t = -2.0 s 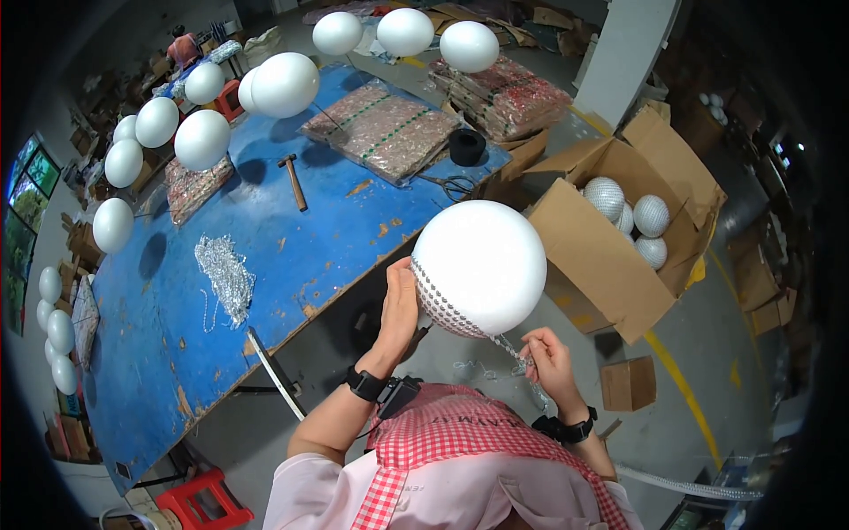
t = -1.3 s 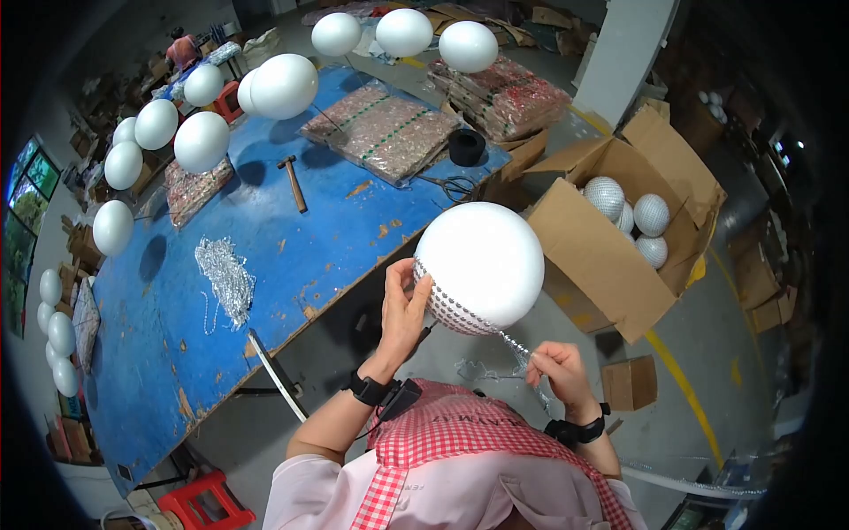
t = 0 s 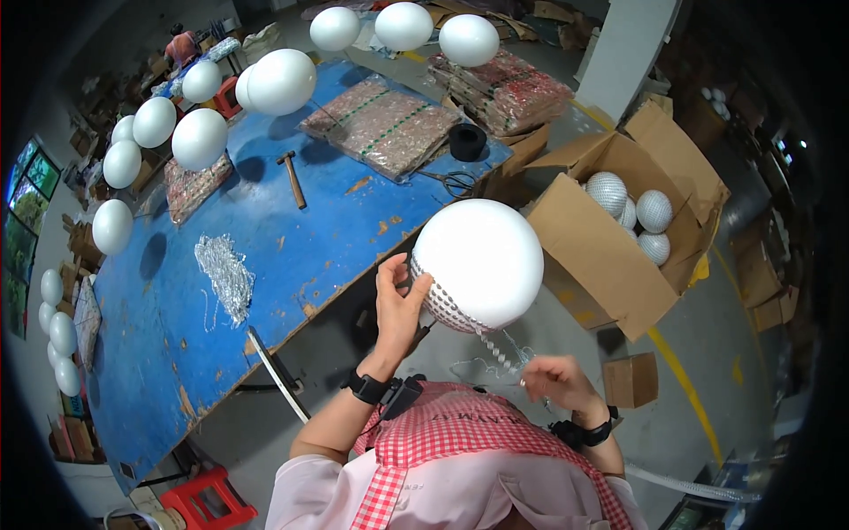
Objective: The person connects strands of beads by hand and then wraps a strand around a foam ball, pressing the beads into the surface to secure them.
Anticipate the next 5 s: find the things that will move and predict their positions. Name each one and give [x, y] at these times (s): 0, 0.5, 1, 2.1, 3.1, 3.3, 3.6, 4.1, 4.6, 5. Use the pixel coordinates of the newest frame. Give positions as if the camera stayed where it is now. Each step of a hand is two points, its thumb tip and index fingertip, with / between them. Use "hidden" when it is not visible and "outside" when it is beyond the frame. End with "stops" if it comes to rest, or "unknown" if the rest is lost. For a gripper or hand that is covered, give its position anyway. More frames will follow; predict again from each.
silver bead strand: [496, 351] [510, 339] [513, 337] [512, 336] [509, 333] [510, 331] [509, 336] [503, 328] [498, 321] [503, 327]
left hand: [431, 279]/[405, 258] [430, 277]/[412, 261] [435, 284]/[408, 255] [447, 286]/[411, 251] [444, 279]/[415, 252] [453, 283]/[416, 257] [449, 279]/[424, 262] [465, 291]/[415, 247] [488, 323]/[468, 297] [483, 321]/[459, 292]
right hand: [527, 381]/[524, 385] [542, 359]/[537, 367] [529, 339]/[529, 340] [529, 341]/[525, 347] [524, 339]/[519, 343] [519, 347]/[516, 347] [523, 356]/[520, 363] [522, 339]/[520, 346] [519, 350]/[516, 348] [526, 342]/[522, 340]

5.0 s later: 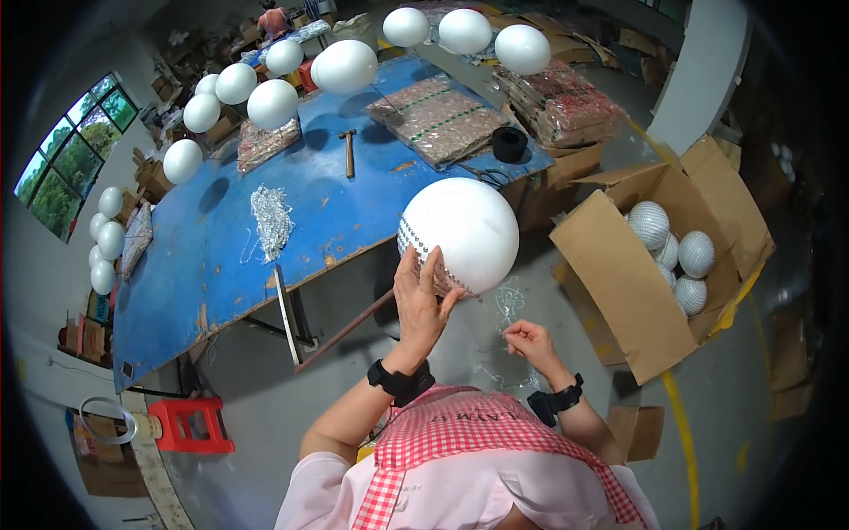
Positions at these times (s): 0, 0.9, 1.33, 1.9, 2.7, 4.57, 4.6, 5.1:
silver bead strand: [490, 313] [487, 311] [477, 322] [484, 316] [472, 317] stops
left hand: [458, 292]/[432, 251] [458, 293]/[427, 251] [460, 295]/[429, 255] [455, 293]/[419, 249] [442, 276]/[406, 236] [439, 267]/[414, 240] [439, 267]/[414, 240] [442, 273]/[408, 228]
right hand: [508, 335]/[505, 332] [505, 338]/[506, 337] [491, 353]/[495, 350] [505, 334]/[502, 334] [483, 341]/[478, 354] [480, 327]/[480, 328] [480, 329]/[480, 331] [484, 323]/[481, 327]

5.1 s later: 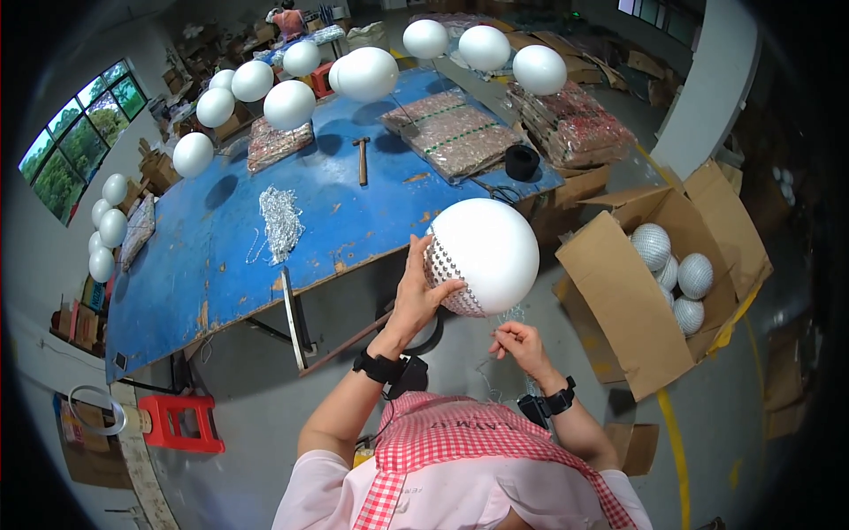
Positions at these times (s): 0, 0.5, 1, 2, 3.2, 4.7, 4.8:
left hand: [461, 284]/[430, 238] [457, 287]/[432, 248] [465, 296]/[439, 254] [463, 292]/[435, 255] [448, 279]/[417, 238] [440, 268]/[415, 231] [436, 266]/[411, 232]

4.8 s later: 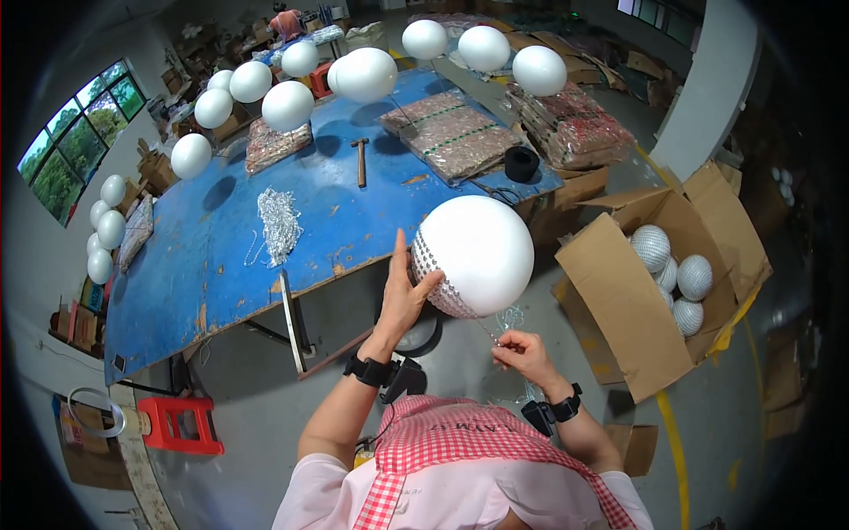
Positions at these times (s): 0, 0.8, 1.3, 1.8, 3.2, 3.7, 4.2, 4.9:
silver bead strand: [486, 330] [485, 322] [466, 325] [473, 320] [476, 324] [463, 315] stops
left hand: [436, 271]/[410, 236] [437, 275]/[414, 243] [458, 302]/[424, 253] [467, 313]/[435, 260] [449, 292]/[421, 248] [420, 270]/[407, 244] [430, 265]/[417, 238] [424, 263]/[415, 231]
right hand: [495, 351]/[497, 351] [502, 344]/[498, 352] [485, 336]/[482, 324] [475, 345]/[474, 329] [483, 342]/[482, 341] [465, 322]/[462, 325] stops

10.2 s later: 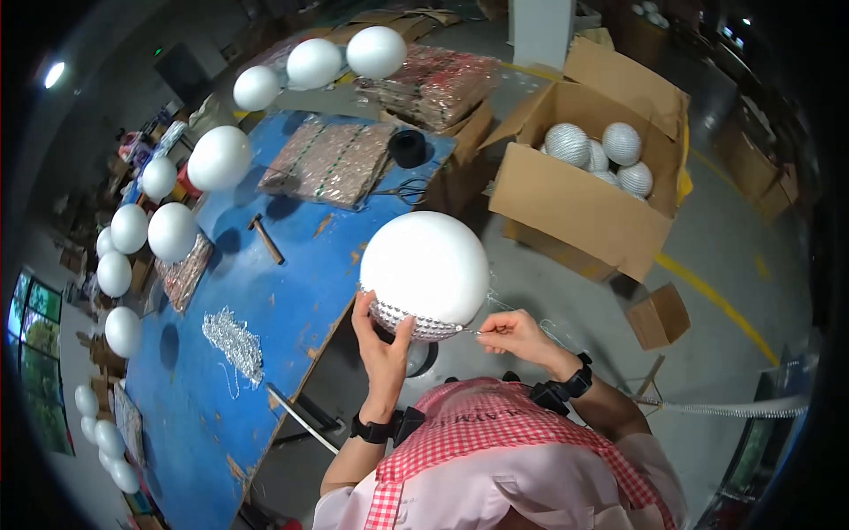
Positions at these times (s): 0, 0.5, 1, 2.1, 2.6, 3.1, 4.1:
left hand: [407, 321]/[370, 297] [421, 322]/[365, 294] [426, 327]/[363, 298] [422, 323]/[365, 286] [416, 321]/[360, 279] [427, 321]/[362, 280] [407, 310]/[359, 283]
right hand: [480, 340]/[480, 342] [482, 324]/[479, 326] [468, 340]/[467, 331] [459, 345]/[465, 354] [472, 322]/[470, 327] [488, 334]/[488, 328] [490, 335]/[493, 335]

